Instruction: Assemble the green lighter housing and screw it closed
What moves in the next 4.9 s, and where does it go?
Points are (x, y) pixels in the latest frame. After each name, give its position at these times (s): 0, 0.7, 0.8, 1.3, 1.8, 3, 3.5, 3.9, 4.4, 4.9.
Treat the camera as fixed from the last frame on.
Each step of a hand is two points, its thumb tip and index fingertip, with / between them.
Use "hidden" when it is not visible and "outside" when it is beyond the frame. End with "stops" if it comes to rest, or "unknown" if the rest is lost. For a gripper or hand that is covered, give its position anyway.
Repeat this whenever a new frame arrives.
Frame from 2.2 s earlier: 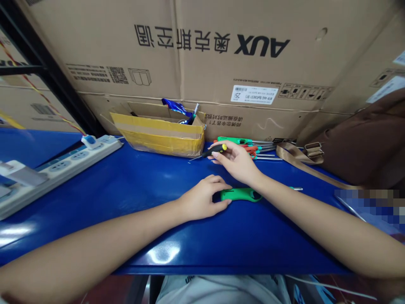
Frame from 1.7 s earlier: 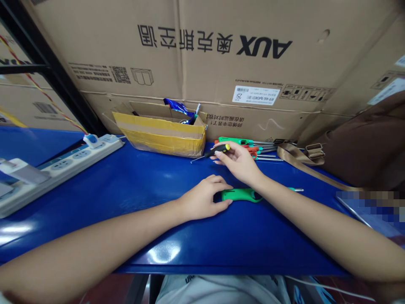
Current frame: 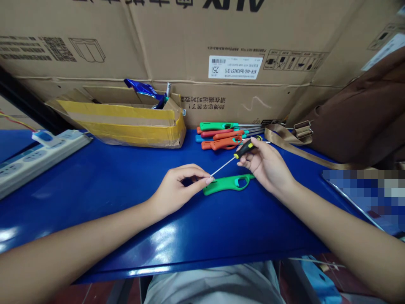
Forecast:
black and yellow screwdriver: (243, 149) (252, 148) (253, 148) (253, 150) (257, 153) (255, 139) (242, 149) (243, 147) (240, 147) (237, 155)
left hand: (213, 180)/(213, 183) (215, 187)/(216, 188) (215, 187)/(216, 188) (215, 187)/(215, 189) (215, 190)/(215, 191) (217, 204)/(220, 178) (220, 207)/(225, 188) (215, 205)/(227, 190) (215, 206)/(225, 192) (215, 205)/(225, 192)
right hand: (248, 137)/(248, 144) (259, 135)/(255, 138) (261, 133)/(255, 138) (262, 138)/(256, 139) (266, 144)/(255, 139) (256, 126)/(253, 123) (238, 134)/(237, 118) (238, 131)/(242, 134) (241, 135)/(244, 131) (230, 150)/(243, 131)

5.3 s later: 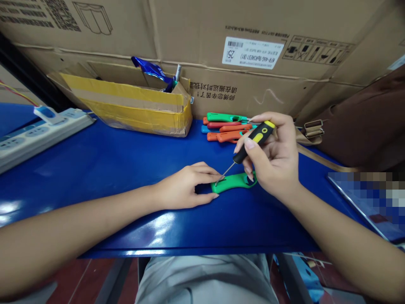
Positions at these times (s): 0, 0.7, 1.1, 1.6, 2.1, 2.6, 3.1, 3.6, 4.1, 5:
black and yellow screwdriver: (249, 146) (247, 148) (245, 150) (244, 150) (243, 151) (240, 152) (241, 153) (242, 154) (243, 154) (241, 150)
right hand: (244, 138)/(256, 124) (240, 145)/(250, 127) (238, 151)/(245, 129) (237, 150)/(242, 128) (230, 166)/(238, 124) (237, 163)/(240, 125) (241, 161)/(240, 128) (241, 166)/(244, 127) (247, 162)/(245, 128) (246, 153)/(242, 123)

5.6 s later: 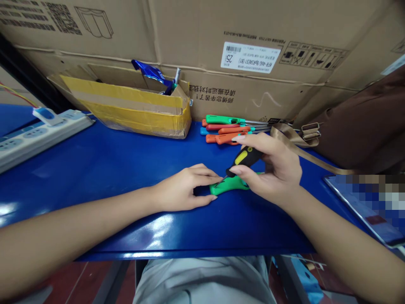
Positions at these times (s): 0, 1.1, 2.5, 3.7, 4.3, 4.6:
right hand: (233, 168)/(236, 140) (234, 165)/(231, 136) (243, 169)/(236, 139) (235, 167)/(235, 138) (241, 164)/(235, 131) (242, 167)/(232, 136)

